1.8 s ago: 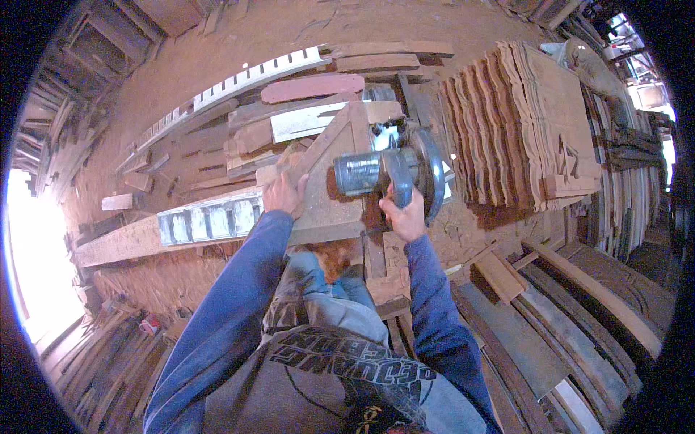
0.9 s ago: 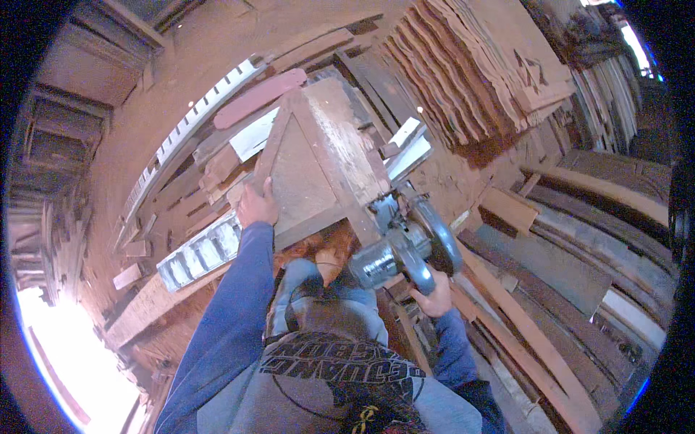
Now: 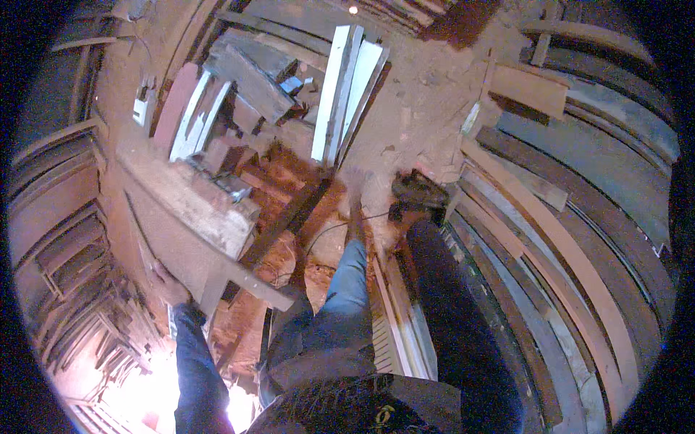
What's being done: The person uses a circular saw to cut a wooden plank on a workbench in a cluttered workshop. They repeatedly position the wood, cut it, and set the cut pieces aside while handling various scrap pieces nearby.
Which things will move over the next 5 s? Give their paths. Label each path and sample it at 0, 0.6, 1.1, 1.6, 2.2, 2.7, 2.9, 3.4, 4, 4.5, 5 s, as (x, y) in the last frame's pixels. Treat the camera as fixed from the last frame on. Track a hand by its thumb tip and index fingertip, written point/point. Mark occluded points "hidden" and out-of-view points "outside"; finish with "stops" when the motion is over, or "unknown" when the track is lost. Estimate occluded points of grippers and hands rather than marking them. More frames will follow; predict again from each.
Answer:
circular saw: (419, 193) (419, 147) (405, 141) (404, 154) stops
triangular wooden saw guide: (185, 239) (140, 263) (144, 265) (194, 248) (195, 226) (201, 218) (188, 214) (312, 209) (451, 254) (460, 268) (471, 238)
short white notched plank: (177, 324) (177, 324) (177, 324) (177, 324) (177, 324) (177, 324) (177, 324) (213, 240) (282, 213) (322, 85) (314, 81)
left hand: (154, 264)/(155, 261) (147, 283)/(141, 278) (146, 280)/(144, 277) (159, 269)/(161, 266) (162, 263)/(155, 263) (162, 260)/(162, 260) (163, 259)/(163, 262) (207, 302)/(167, 281) (271, 291)/(222, 250) (317, 130)/(275, 95) (295, 274)/(293, 265)
right hand: (392, 200)/(406, 192) (393, 155)/(405, 150) (375, 162)/(387, 155) (241, 159)/(242, 130) (292, 158)/(284, 159) (289, 246)/(281, 251) (256, 283)/(254, 289) (373, 297)/(376, 296) (445, 272)/(441, 279) (448, 297)/(447, 308) (446, 272)/(445, 280)

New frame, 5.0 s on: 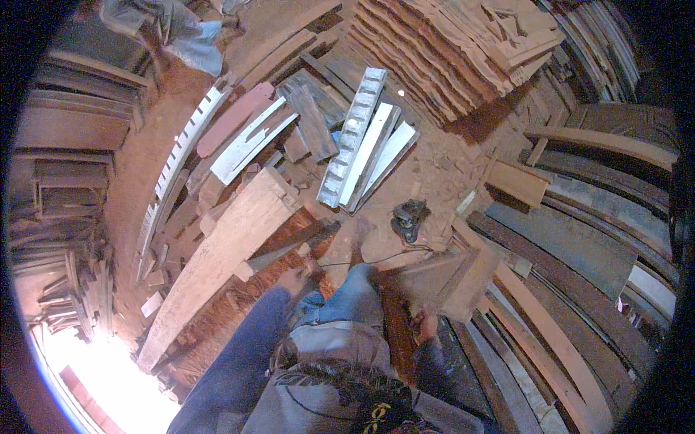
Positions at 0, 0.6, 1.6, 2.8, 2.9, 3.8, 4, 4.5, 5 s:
triangular wooden saw guide: (447, 282) (324, 192) (266, 193) (357, 184) (367, 187) (376, 196) (369, 191) (356, 194) (324, 161)
long white slotted beam: (174, 161) (174, 161) (174, 161) (174, 161) (174, 161) (184, 169) (181, 170) (175, 200) (155, 254)
left hand: (306, 274)/(305, 269) (266, 319)/(262, 316) (182, 285)/(180, 281) (204, 173)/(211, 169) (204, 162)/(211, 161) (196, 150)/(201, 150) (192, 158)/(195, 157) (166, 203)/(173, 198) (155, 259)/(157, 253)
right hand: (423, 306)/(422, 312) (370, 270)/(373, 266) (275, 231)/(276, 237) (329, 265)/(352, 271) (336, 269)/(361, 277) (327, 282)/(360, 281) (324, 279)/(352, 278) (323, 264)/(346, 271) (305, 236)/(310, 232)

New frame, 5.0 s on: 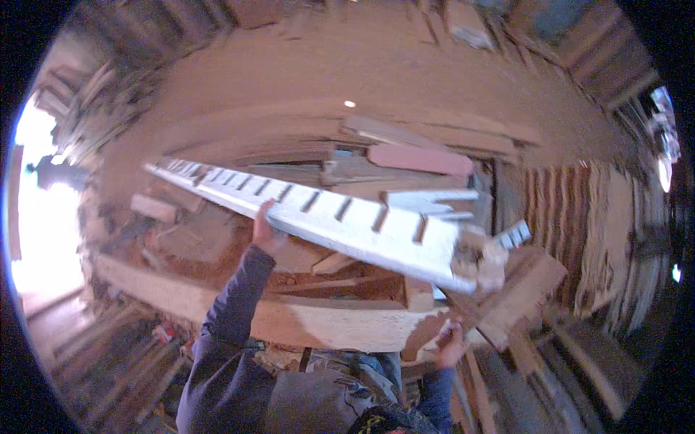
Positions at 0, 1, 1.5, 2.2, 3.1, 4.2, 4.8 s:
triangular wooden saw guide: (516, 293) (552, 210) (560, 229) (560, 242) (587, 279) (462, 364) (459, 348)
long white slotted beam: (277, 203) (259, 203) (263, 202) (272, 202) (238, 195) (237, 196) (221, 192)
left hand: (277, 211)/(280, 204) (271, 210)/(277, 210) (276, 203)/(281, 208) (255, 224)/(248, 230) (228, 211)/(233, 186) (228, 216)/(232, 194) (226, 219)/(230, 195)
right hand: (457, 323)/(456, 320) (522, 291)/(520, 269) (523, 309)/(525, 294) (529, 304)/(533, 282) (560, 326)/(549, 320) (412, 321)/(438, 313) (430, 287)/(436, 292)

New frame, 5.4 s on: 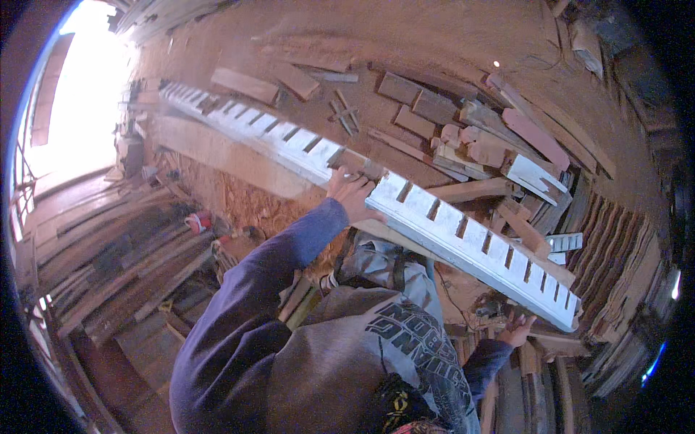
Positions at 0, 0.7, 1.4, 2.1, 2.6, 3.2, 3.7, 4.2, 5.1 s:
triangular wooden saw guide: (554, 339) (594, 306) (525, 203) (501, 213) (509, 206) (471, 404) (427, 413) (416, 404) (408, 396)
long white slotted beam: (369, 182) (369, 175) (364, 171) (361, 185) (398, 204) (402, 214) (397, 218) (415, 203) (384, 220)
left hand: (384, 220)/(369, 181) (383, 219)/(378, 193) (365, 218)/(364, 182) (280, 160)/(305, 124) (306, 183)/(331, 145) (319, 183)/(341, 155) (313, 181)/(337, 160) (327, 168)/(347, 144) (318, 194)/(332, 169)
right hand: (534, 317)/(530, 314) (513, 326)/(521, 333) (483, 259)/(501, 266) (465, 263)/(475, 269) (468, 257)/(481, 263) (409, 349)/(404, 344) (380, 365)/(375, 360) (376, 365)/(369, 359) (372, 375)/(366, 371)

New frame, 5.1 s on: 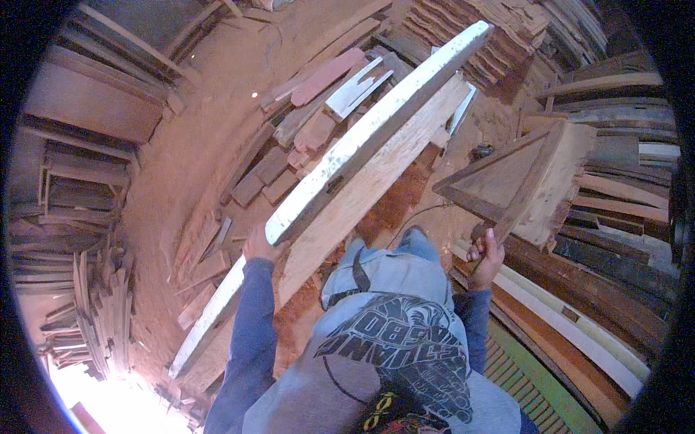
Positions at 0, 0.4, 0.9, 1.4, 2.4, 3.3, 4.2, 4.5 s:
triangular wooden saw guide: (523, 184) (529, 153) (542, 168) (535, 181) (536, 117) (440, 69) (436, 64) (439, 62)
long white slotted beam: (320, 187) (321, 175) (330, 169) (342, 157) (370, 141) (471, 42) stops
left hand: (284, 245)/(265, 223) (290, 252)/(264, 228) (315, 220)/(275, 201) (430, 122)/(407, 84) (422, 123)/(399, 89) (430, 106)/(405, 90) (414, 85)/(396, 86) (418, 74)/(401, 77)
right hand: (489, 229)/(485, 237) (504, 207)/(500, 217) (525, 212)/(518, 218) (536, 216)/(524, 220) (559, 146)/(549, 148) (488, 95)/(486, 104) (486, 78)/(486, 88) (484, 76)/(482, 87)

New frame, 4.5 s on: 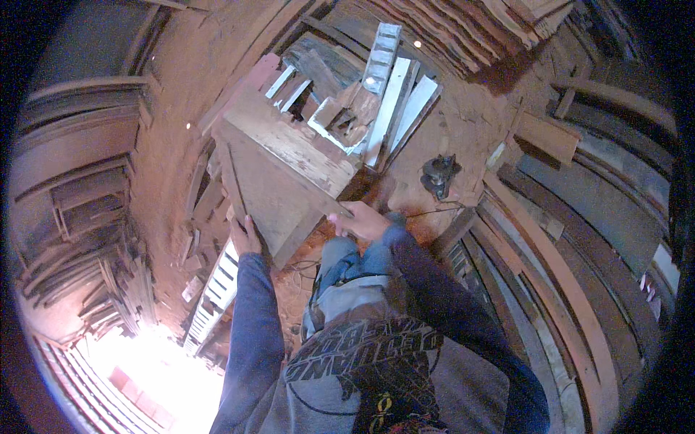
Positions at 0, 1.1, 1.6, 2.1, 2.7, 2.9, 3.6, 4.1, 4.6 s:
triangular wooden saw guide: (280, 179) (262, 181) (264, 179) (265, 180) (263, 181) (255, 180) (272, 179) (278, 172) (280, 171)
left hand: (248, 216)/(236, 215) (233, 212)/(219, 213) (235, 212)/(220, 215) (235, 213)/(219, 216) (235, 213)/(220, 216) (232, 212)/(218, 215) (234, 209)/(225, 212) (239, 207)/(227, 210) (242, 210)/(232, 210)
right hand: (332, 213)/(334, 221) (346, 144)/(345, 141) (348, 147)/(344, 141) (347, 151)/(343, 144) (344, 152)/(344, 145) (343, 154)/(342, 151) (323, 187)/(326, 177) (334, 182)/(336, 173) (337, 184)/(338, 175)

